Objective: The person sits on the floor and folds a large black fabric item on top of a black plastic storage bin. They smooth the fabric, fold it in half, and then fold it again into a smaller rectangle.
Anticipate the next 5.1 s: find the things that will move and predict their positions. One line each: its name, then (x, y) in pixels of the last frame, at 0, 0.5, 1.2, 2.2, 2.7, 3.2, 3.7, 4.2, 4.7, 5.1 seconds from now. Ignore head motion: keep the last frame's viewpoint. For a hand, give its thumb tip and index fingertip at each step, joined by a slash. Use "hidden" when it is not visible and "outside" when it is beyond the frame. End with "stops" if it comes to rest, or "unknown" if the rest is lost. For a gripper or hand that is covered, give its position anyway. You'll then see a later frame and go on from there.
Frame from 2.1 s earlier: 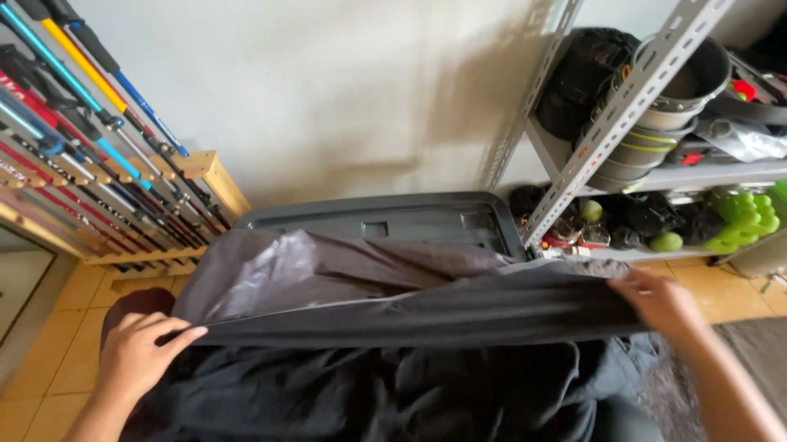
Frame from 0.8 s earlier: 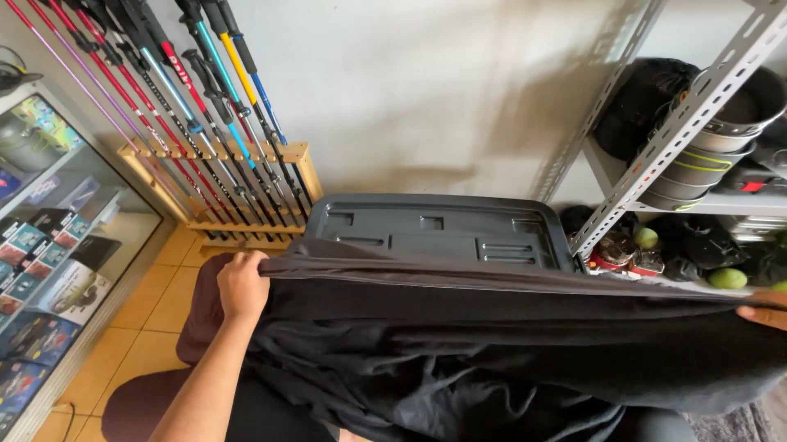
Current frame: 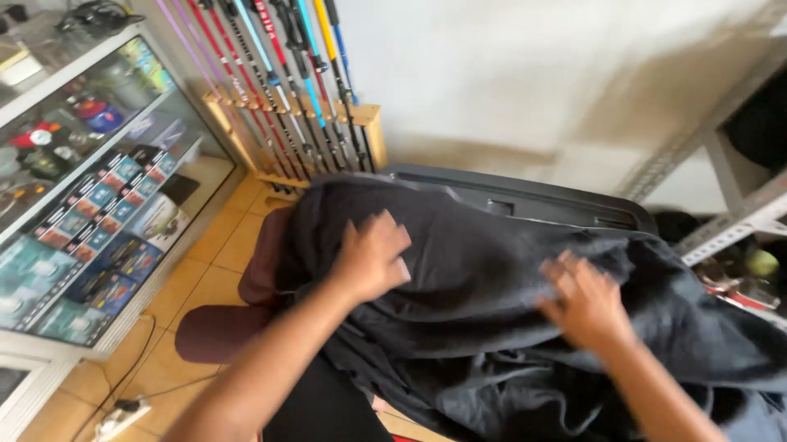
black sleeping bag with shiny gray side: (498, 307) (477, 304) (475, 303) (459, 290) (462, 290) (472, 302) (501, 333) (506, 354) (519, 246) (512, 255)
left hand: (397, 270)/(398, 235) (405, 342)/(428, 337) (415, 307)/(422, 301) (398, 266)/(392, 241) (385, 251)/(379, 231) (408, 266)/(405, 255) (383, 351)/(376, 307) (343, 299)/(348, 290) (377, 168)/(377, 136) (384, 268)/(383, 240)
right hand: (548, 302)/(556, 267) (590, 325)/(602, 312) (564, 323)/(583, 299) (474, 313)/(484, 280) (474, 314)/(482, 282) (488, 315)/(490, 287) (584, 410)/(592, 337) (667, 423)/(650, 385) (713, 237)/(715, 216) (617, 331)/(626, 301)

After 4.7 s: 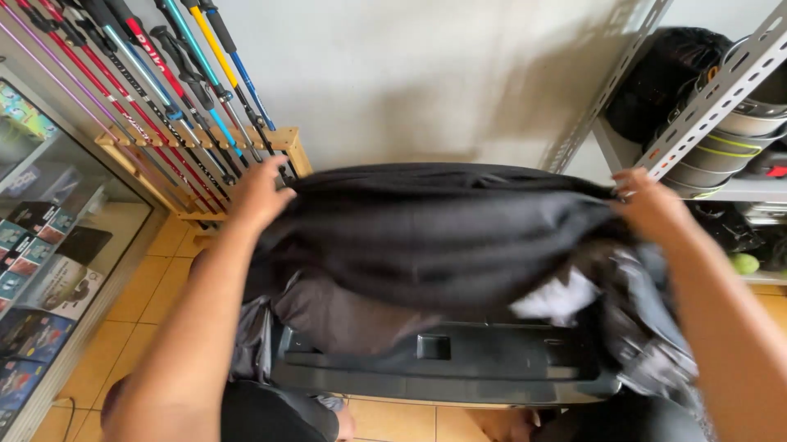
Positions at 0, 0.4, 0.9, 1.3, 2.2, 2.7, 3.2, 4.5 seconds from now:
black sleeping bag with shiny gray side: (449, 252) (447, 259) (444, 264) (451, 284) (461, 265) (457, 263) (459, 248) (470, 262)
left hand: (296, 198)/(291, 165) (325, 296)/(320, 268) (259, 271)/(256, 262) (231, 337)/(244, 317) (243, 311)/(250, 289) (287, 271)/(300, 279) (308, 265)/(271, 258) (386, 290)/(376, 269)
right hand: (608, 215)/(608, 196) (551, 312)/(554, 283) (634, 292)/(639, 270) (690, 362)/(668, 352) (626, 344)/(643, 304) (620, 307)/(619, 319) (579, 305)/(592, 281) (596, 315)/(605, 296)

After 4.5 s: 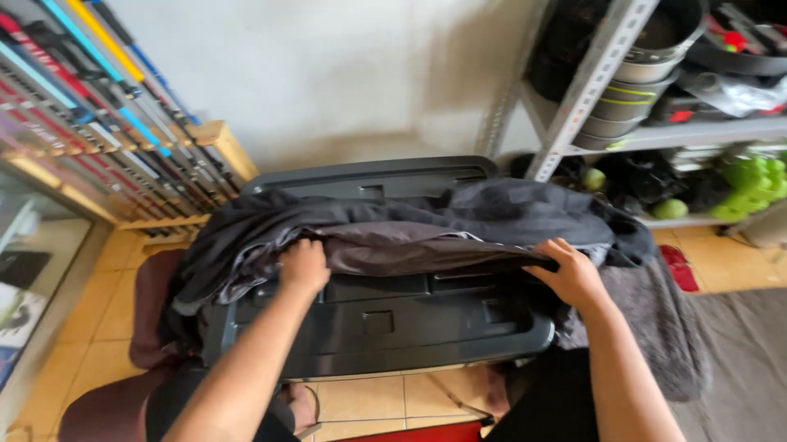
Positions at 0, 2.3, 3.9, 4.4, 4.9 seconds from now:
black sleeping bag with shiny gray side: (406, 233) (404, 276) (371, 258) (398, 273) (383, 264)
left hand: (327, 270)/(317, 251) (230, 339)/(210, 289) (42, 251)/(62, 259) (250, 342)/(254, 311) (105, 318)/(109, 285)
right hand: (526, 269)/(533, 250) (583, 275)/(582, 280) unknown

